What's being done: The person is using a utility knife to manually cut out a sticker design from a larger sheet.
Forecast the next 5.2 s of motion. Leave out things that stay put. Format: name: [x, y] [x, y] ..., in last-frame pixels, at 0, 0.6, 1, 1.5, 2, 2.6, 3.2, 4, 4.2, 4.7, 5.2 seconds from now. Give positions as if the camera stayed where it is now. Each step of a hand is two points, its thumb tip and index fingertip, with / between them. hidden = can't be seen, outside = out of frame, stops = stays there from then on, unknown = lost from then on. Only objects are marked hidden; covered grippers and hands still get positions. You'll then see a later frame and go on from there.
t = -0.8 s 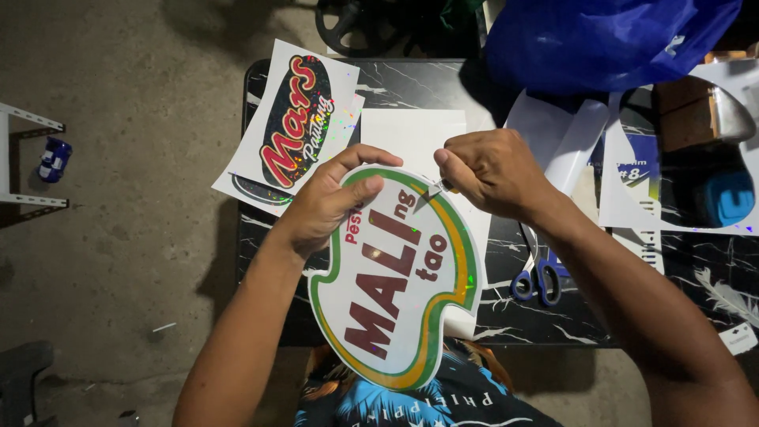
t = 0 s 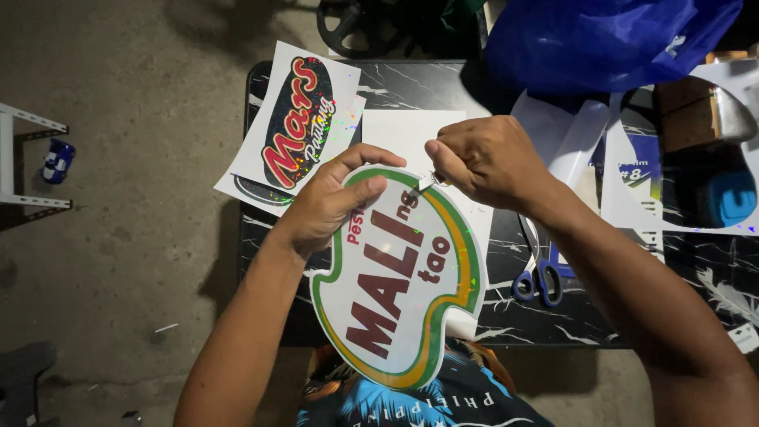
MALI ng tao sticker with green and yellow border: [394, 273] [393, 271] [394, 271] [394, 271] [395, 271] [393, 272] [381, 270] [377, 266] [381, 266] [378, 268] [377, 262]
yellow utility knife: [435, 178] [436, 182] [440, 183] [442, 185] [444, 188] [446, 192] [450, 207] [479, 219] [483, 177] [453, 171] [485, 223]
left hand: [384, 181]/[399, 165] [382, 181]/[397, 165] [383, 180]/[398, 164] [383, 180]/[398, 166] [383, 182]/[398, 168] [382, 181]/[397, 168] [364, 179]/[378, 164] [359, 168]/[370, 156] [370, 166]/[381, 155] [370, 171]/[380, 158] [357, 155]/[373, 151]
right hand: [430, 143]/[450, 175] [438, 146]/[453, 176] [443, 150]/[455, 175] [444, 150]/[456, 179] [448, 152]/[459, 183] [450, 156]/[462, 187] [451, 171]/[463, 199] [476, 233]/[485, 223] [454, 184]/[456, 175] [427, 175]/[424, 173] [454, 231]/[450, 233]

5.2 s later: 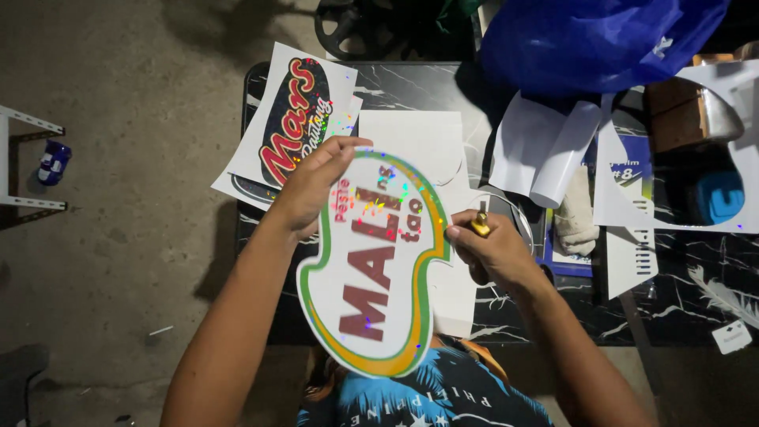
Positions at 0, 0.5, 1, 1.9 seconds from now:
MALI ng tao sticker with green and yellow border: [372, 261] [409, 257] [433, 252] [331, 308]
yellow utility knife: [480, 222] [509, 239] [529, 240] [484, 262]
left hand: [352, 155]/[367, 151] [336, 268]/[351, 252] [352, 291]/[361, 265] [302, 221]/[330, 205]
right hand: [450, 230]/[446, 232] [485, 241]/[481, 237] [506, 242]/[496, 237] [476, 267]/[469, 249]

